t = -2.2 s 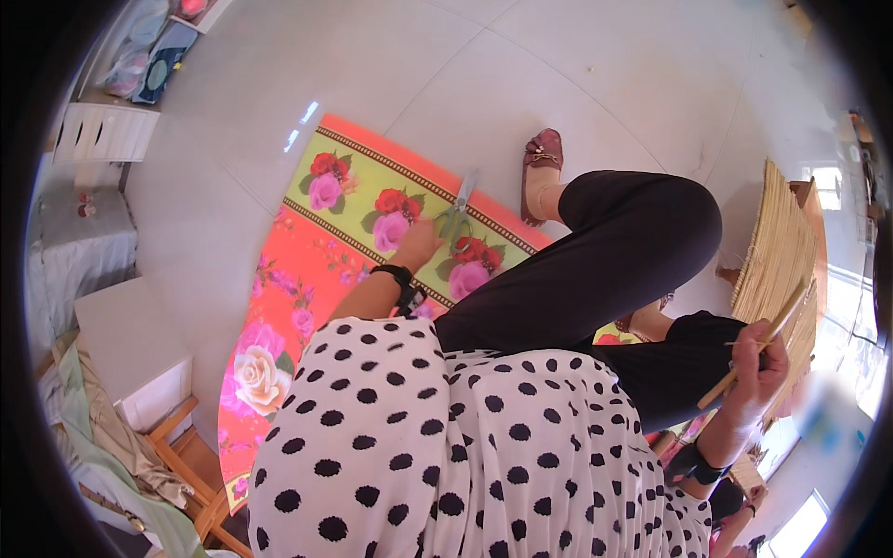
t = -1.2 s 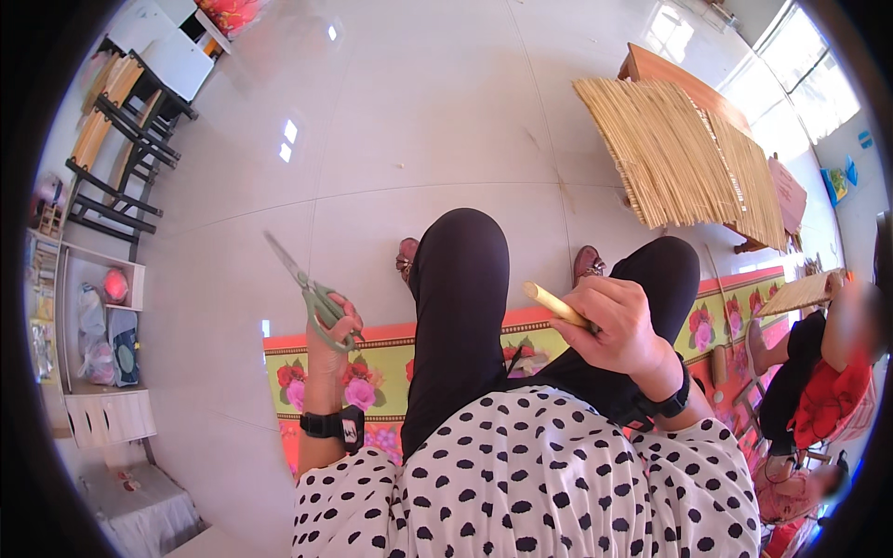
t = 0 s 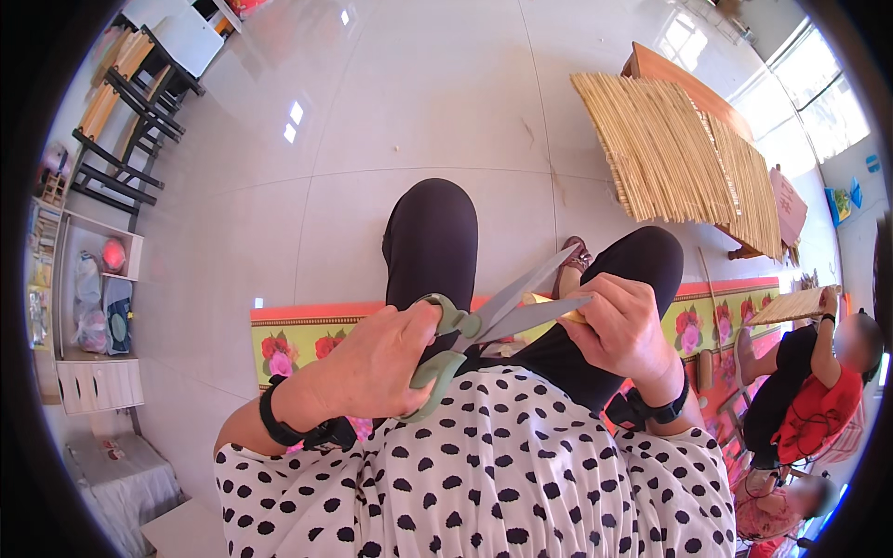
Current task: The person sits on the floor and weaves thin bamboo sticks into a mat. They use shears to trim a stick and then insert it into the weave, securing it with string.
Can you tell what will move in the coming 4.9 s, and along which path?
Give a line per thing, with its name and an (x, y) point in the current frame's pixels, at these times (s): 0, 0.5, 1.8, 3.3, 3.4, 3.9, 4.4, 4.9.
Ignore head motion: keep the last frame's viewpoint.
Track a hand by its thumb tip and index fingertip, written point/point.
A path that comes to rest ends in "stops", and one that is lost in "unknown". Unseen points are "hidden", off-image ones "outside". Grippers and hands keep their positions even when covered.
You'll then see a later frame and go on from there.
green-handled shears: (472, 326) (475, 321) (481, 315) (493, 286) (497, 287) (496, 279) (489, 288) (481, 288)
short bamboo stick: (569, 314) (576, 298) (589, 320) (604, 269) (605, 268) (599, 249) (592, 237) (592, 289)
left hand: (429, 377)/(431, 326) (432, 372)/(436, 331) (428, 341)/(425, 303) (454, 338)/(435, 305) (456, 339)/(437, 307) (455, 326)/(437, 305) (466, 348)/(454, 314) (435, 318)/(428, 278)
right hand: (563, 313)/(573, 306) (573, 306)/(583, 296) (575, 355)/(581, 347) (608, 274)/(613, 266) (611, 273)/(615, 262) (613, 263)/(616, 251) (609, 255)/(612, 249) (579, 311)/(589, 307)

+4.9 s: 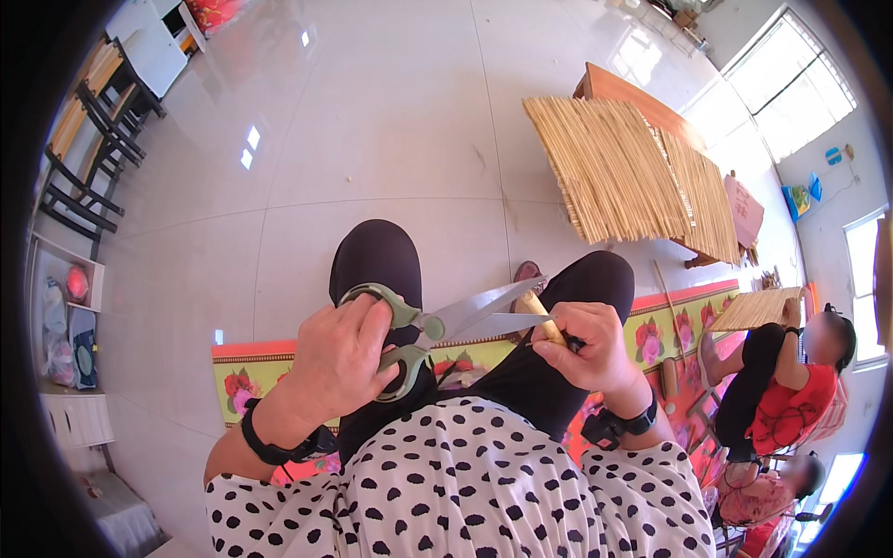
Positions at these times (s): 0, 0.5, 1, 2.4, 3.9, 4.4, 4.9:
green-handled shears: (435, 328) (437, 335) (406, 321) (442, 331) (302, 252) (304, 297) hidden
short bamboo stick: (546, 322) (548, 341) (559, 332) (567, 356) (526, 329) (543, 318) (504, 311)
thin bamboo pin: hidden (533, 374) (544, 371) hidden hidden hidden (490, 346)
left hand: (392, 359)/(382, 322) (388, 361)/(381, 332) (388, 362)/(383, 326) (410, 374)/(398, 345) (352, 316)/(342, 262) (320, 309)/(300, 309) (334, 379)/(327, 373)
right hand: (534, 344)/(544, 340) (538, 370)/(543, 367) (553, 363)/(556, 368) (583, 383)/(574, 394) (524, 330)/(537, 327) (542, 330)/(540, 343) (493, 324)/(492, 330)

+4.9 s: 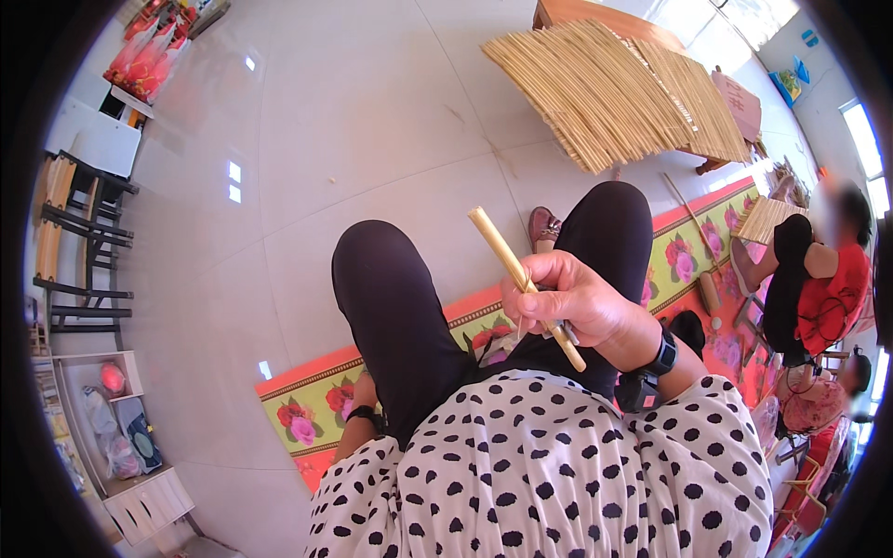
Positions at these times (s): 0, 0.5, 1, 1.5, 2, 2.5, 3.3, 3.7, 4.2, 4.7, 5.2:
short bamboo stick: (525, 285) (560, 278) (646, 243) (683, 212) (646, 172) (628, 178) (618, 186) (611, 172) stops
thin bamboo pin: (519, 326) (580, 269) (626, 221) (659, 184) (623, 156) (605, 163) (605, 177) hidden hidden hidden hidden
left hand: (378, 380)/(370, 376) (280, 286)/(272, 278) (612, 293)/(637, 254) (648, 177)/(637, 173) (616, 137)/(607, 142) (611, 159)/(609, 160) (561, 145)/(559, 138) (589, 154)/(591, 144) (559, 129)/(556, 119) (542, 117)/(527, 124) (538, 130)/(525, 135)
right hand: (516, 303)/(517, 309) (545, 293)/(543, 304) (644, 230)/(627, 245) (679, 202)/(669, 211) (634, 167)/(627, 169) (616, 172)/(611, 179) (610, 186)/(612, 189) (608, 175)/(609, 179) (602, 172)/(604, 177) stops

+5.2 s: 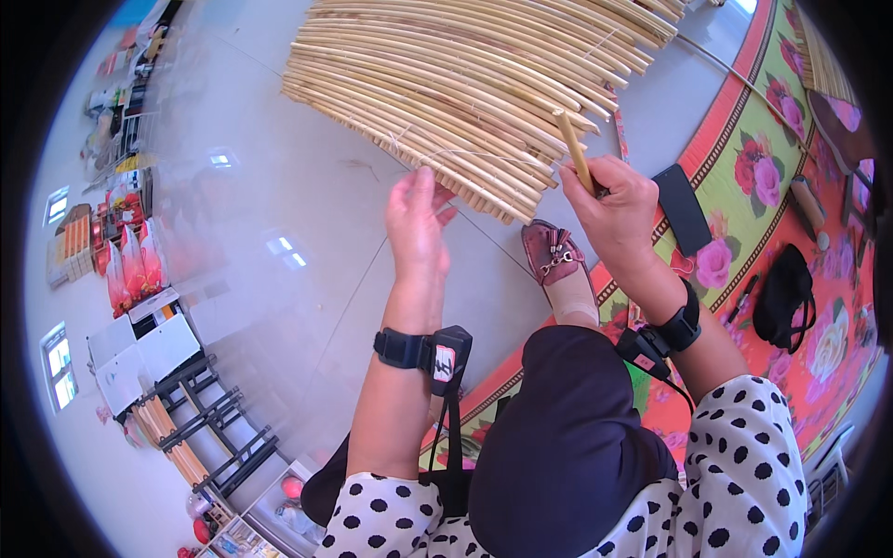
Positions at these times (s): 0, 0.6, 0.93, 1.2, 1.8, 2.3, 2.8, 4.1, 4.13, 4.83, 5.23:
short bamboo stick: (576, 156) (584, 157) (589, 161) (622, 183) (580, 225) (655, 120) (644, 112) (440, 474) (432, 472) (408, 476) (398, 508)
woven bamboo mat: (467, 77) (468, 81) (465, 82) (469, 75) (470, 66) (462, 46) (427, 42) (392, 502) (393, 503) (375, 514) (363, 542)
thin bamboo pin: hidden hidden hidden (583, 183) hidden hidden hidden hidden hidden (432, 546) (435, 551)
left hand: (424, 166)/(423, 167) (460, 156)/(462, 145) (463, 161)/(465, 151) (453, 175)/(450, 172) (523, 259)/(529, 250) (437, 188)/(440, 183) (413, 177)/(423, 167) (464, 526)/(458, 517) (458, 529)/(450, 522) (438, 552)/(430, 550) (435, 546)/(434, 546)
right hand: (566, 169)/(572, 167) (573, 172)/(580, 171) (578, 175)/(586, 179) (600, 197)/(607, 201) (564, 249)/(564, 243) (641, 76)/(635, 92) (615, 42)/(614, 52) (357, 467)/(383, 443) (361, 469)/(388, 445) (337, 465)/(383, 443) (321, 495)/(381, 476)

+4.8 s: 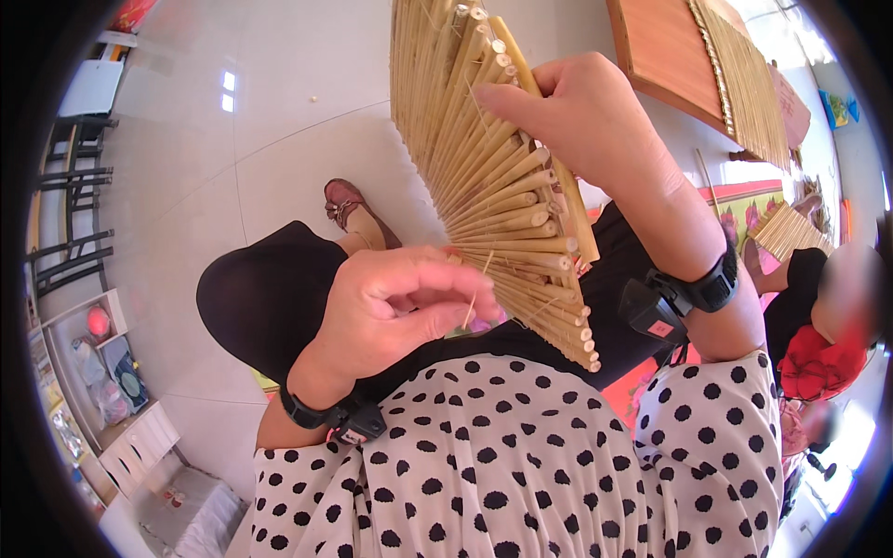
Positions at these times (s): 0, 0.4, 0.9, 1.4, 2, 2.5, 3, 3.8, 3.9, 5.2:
short bamboo stick: (553, 153) (547, 166) (543, 163) (544, 158) (543, 150) (537, 144) (523, 140) (515, 143) (513, 144) (557, 254)
woven bamboo mat: (481, 174) (518, 162) (518, 170) (505, 168) (511, 166) (512, 161) (494, 167) (487, 159) (485, 157) (444, 223)
left hand: (460, 319)/(481, 291) (488, 286)/(495, 281) (517, 285)/(521, 270) (523, 291)/(524, 272) (527, 289)/(536, 278) (525, 272)/(538, 265) (527, 269)/(531, 260) (520, 264)/(537, 253) (518, 262)/(533, 252) (498, 266)/(498, 267)
right hand: (482, 100)/(529, 124) (467, 95)/(529, 137) (471, 79)/(527, 135) (465, 93)/(527, 135) (471, 102)/(508, 135) (468, 101)/(513, 130) (456, 98)/(494, 120) (447, 100)/(486, 112) (446, 100)/(485, 111) (514, 225)/(512, 209)

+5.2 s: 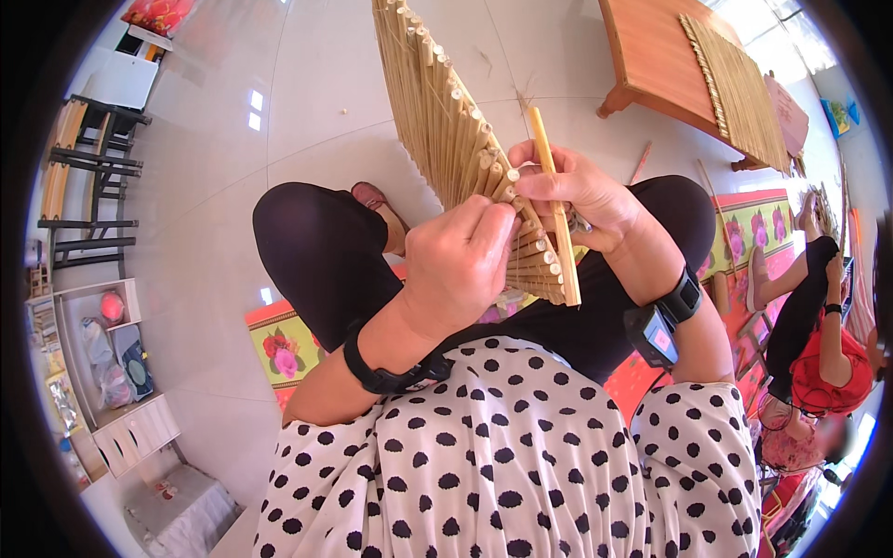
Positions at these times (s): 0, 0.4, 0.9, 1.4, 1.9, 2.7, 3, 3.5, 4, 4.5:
short bamboo stick: (555, 206) (559, 216) (553, 211) (572, 205) (573, 212) (607, 205) (592, 211) (581, 210) (579, 211) (608, 200)
left hand: (506, 221)/(505, 217) (499, 232)/(506, 226) (498, 227)/(504, 223) (510, 221)/(511, 207) (522, 212)/(518, 207) (534, 213)/(532, 199) (538, 220)/(534, 207) (529, 209)/(519, 207) (527, 213)/(519, 209) (493, 214)/(493, 197)
right hand: (518, 179)/(517, 172) (526, 203)/(535, 184) (525, 196)/(534, 179) (537, 188)/(552, 169) (536, 190)/(553, 172) (576, 183)/(592, 166) (560, 183)/(575, 168) (550, 183)/(566, 169) (548, 189)/(567, 174) (576, 168)/(596, 164)

